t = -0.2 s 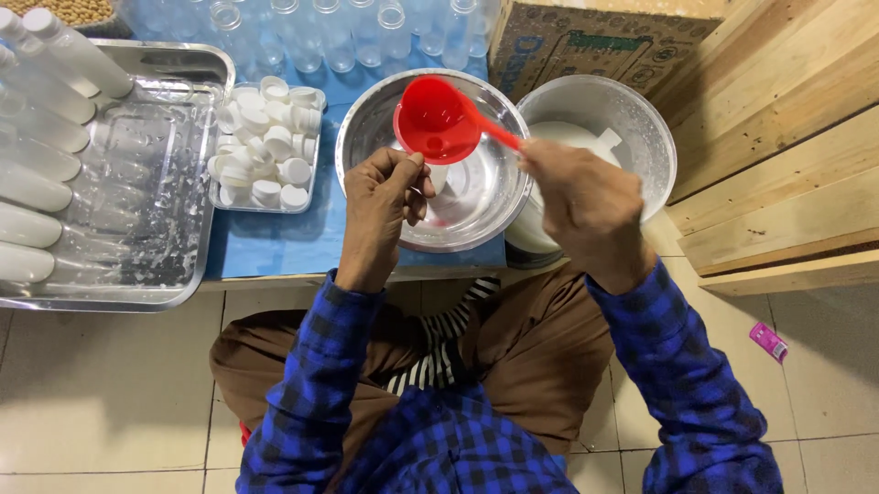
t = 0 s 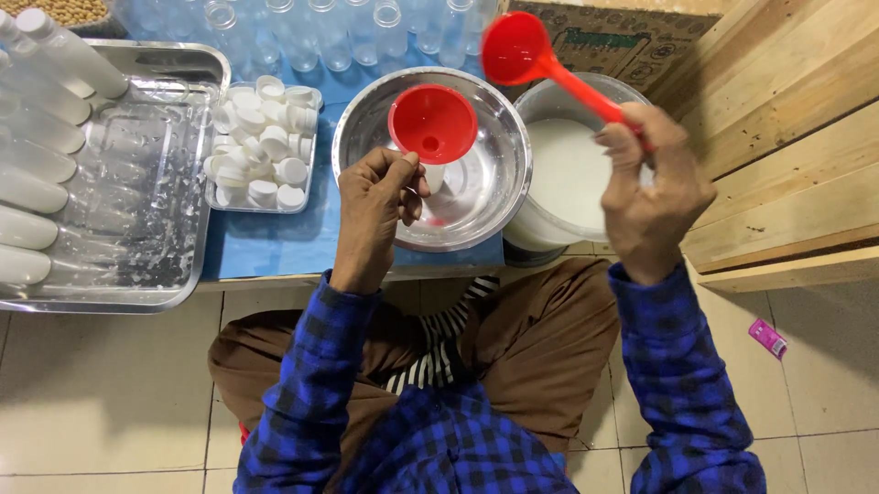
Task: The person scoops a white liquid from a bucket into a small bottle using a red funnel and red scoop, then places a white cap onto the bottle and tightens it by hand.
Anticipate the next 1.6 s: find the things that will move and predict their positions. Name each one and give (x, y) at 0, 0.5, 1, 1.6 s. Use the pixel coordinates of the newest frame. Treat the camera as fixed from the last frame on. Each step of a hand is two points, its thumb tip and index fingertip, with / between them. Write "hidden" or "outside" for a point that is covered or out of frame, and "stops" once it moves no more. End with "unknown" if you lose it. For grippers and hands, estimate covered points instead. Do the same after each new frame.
red long-handled scoop: (549, 69) (564, 152) (563, 159) (570, 81)
right hand: (610, 120)/(620, 107) (577, 155)/(584, 149) (584, 154)/(590, 151) (653, 65)/(658, 65)

